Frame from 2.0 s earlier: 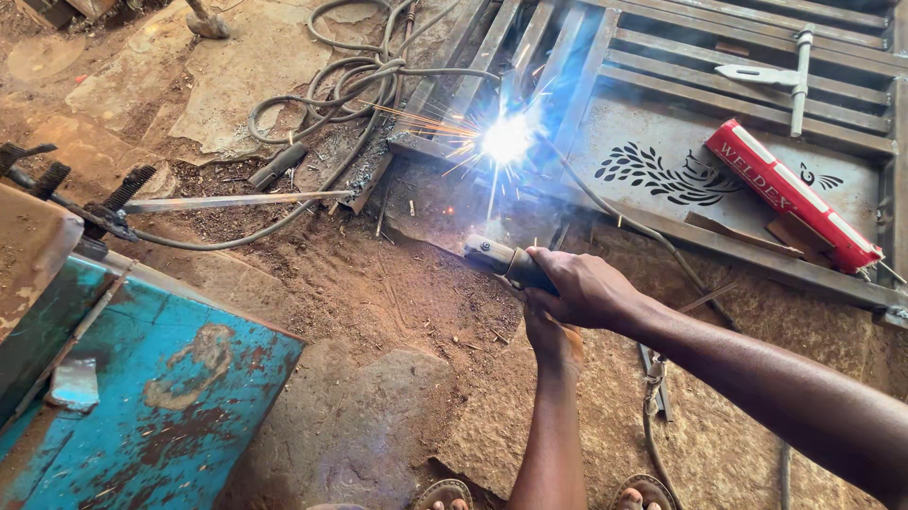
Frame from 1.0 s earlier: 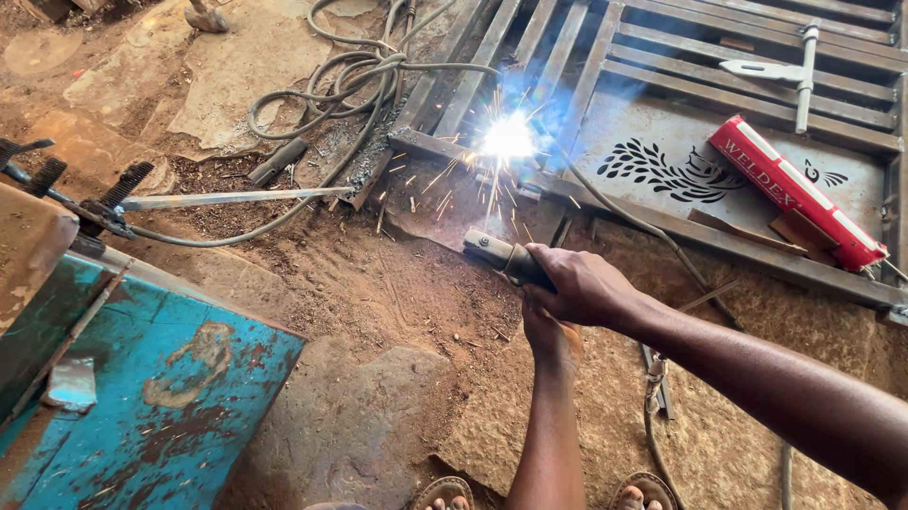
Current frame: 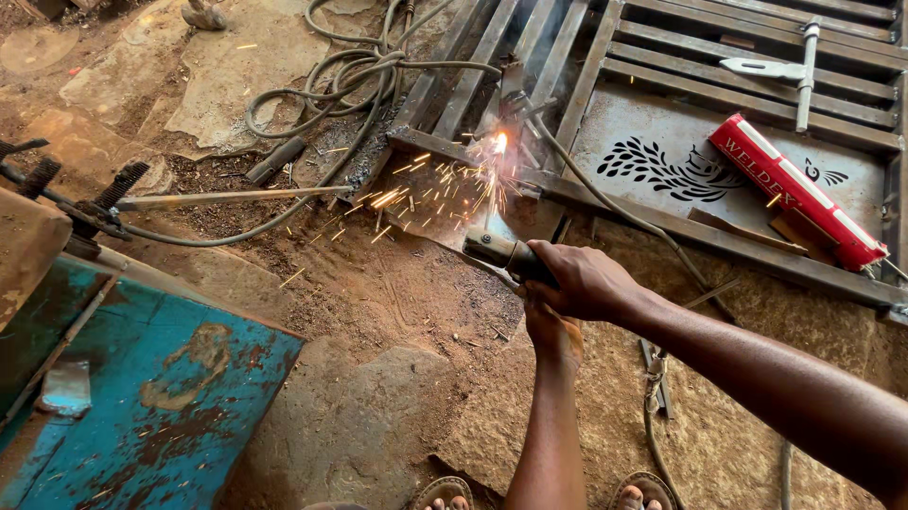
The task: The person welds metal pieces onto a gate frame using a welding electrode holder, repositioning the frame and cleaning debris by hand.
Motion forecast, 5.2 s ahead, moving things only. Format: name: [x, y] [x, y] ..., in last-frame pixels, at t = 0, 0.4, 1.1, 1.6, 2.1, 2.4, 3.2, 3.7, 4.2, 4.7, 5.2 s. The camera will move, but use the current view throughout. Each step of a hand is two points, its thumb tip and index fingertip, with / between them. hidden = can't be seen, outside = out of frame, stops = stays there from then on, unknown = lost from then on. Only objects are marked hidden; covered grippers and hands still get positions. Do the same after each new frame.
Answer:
welding electrode holder: [512, 256] [511, 257] [510, 256] [511, 258] [515, 270] [540, 312] [535, 310] [622, 330] [885, 488] outside outside
short dark metal bar: [657, 380] [657, 380] [657, 380] [657, 380] [657, 380] [657, 380] [657, 380] [657, 380] [657, 380] [649, 418] [658, 379]
left hand: [527, 284]/[538, 267] [524, 288]/[532, 269] [522, 287]/[533, 270] [524, 288]/[532, 272] [534, 295]/[543, 274] [555, 336]/[565, 320] [545, 338]/[553, 321] [629, 359]/[630, 345] [738, 453]/[736, 468] [663, 389]/[653, 366] [699, 339]/[703, 335]
right hand: [531, 286]/[529, 243] [532, 288]/[529, 246] [531, 288]/[530, 245] [531, 287]/[529, 243] [541, 294]/[535, 262] [565, 339]/[553, 300] [553, 331]/[546, 299] [631, 368]/[629, 318] outside/[886, 469] outside outside

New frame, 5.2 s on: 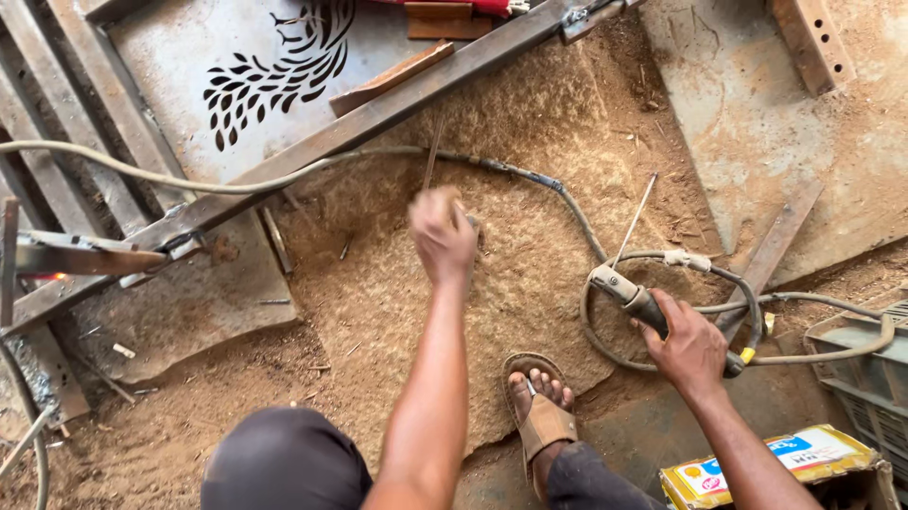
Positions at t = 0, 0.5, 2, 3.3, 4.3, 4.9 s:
welding electrode holder: [641, 305] [634, 305] outside [603, 155] [475, 315] [479, 313]
curved rusty brown strip: [393, 78] [404, 84] outside [484, 207] [547, 230] [547, 230]
left hand: [452, 203]/[452, 196] [377, 99]/[374, 102] outside [534, 231]/[537, 206] [553, 406]/[537, 396] [591, 482]/[584, 459]
right hand: [647, 326]/[657, 290] [632, 329]/[646, 293] outside [602, 203]/[615, 172] [502, 317]/[483, 308] [639, 326]/[622, 293]

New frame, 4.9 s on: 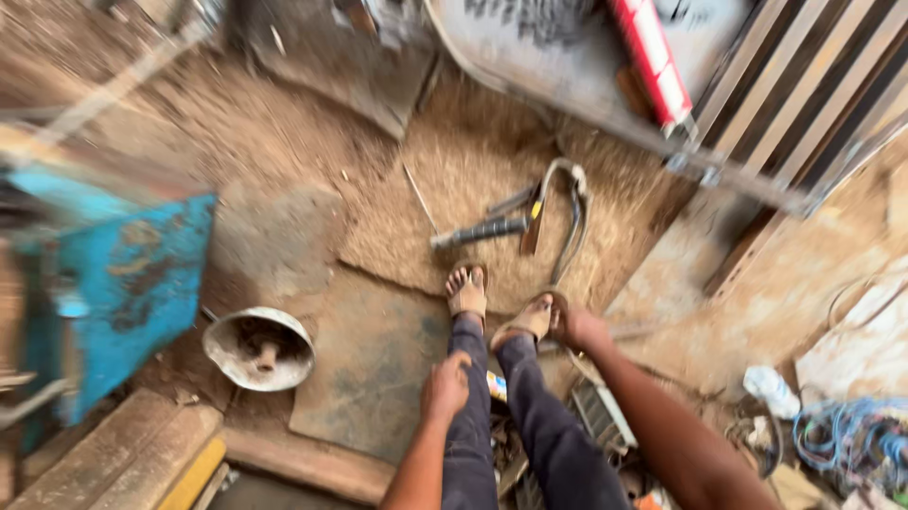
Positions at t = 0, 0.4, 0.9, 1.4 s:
left hand: [460, 374]/[465, 362] [414, 459]/[414, 436] [437, 408]/[430, 390] [441, 401]/[431, 391]
right hand: [550, 328]/[555, 307] [657, 477]/[657, 447] [767, 501]/[764, 446] unknown

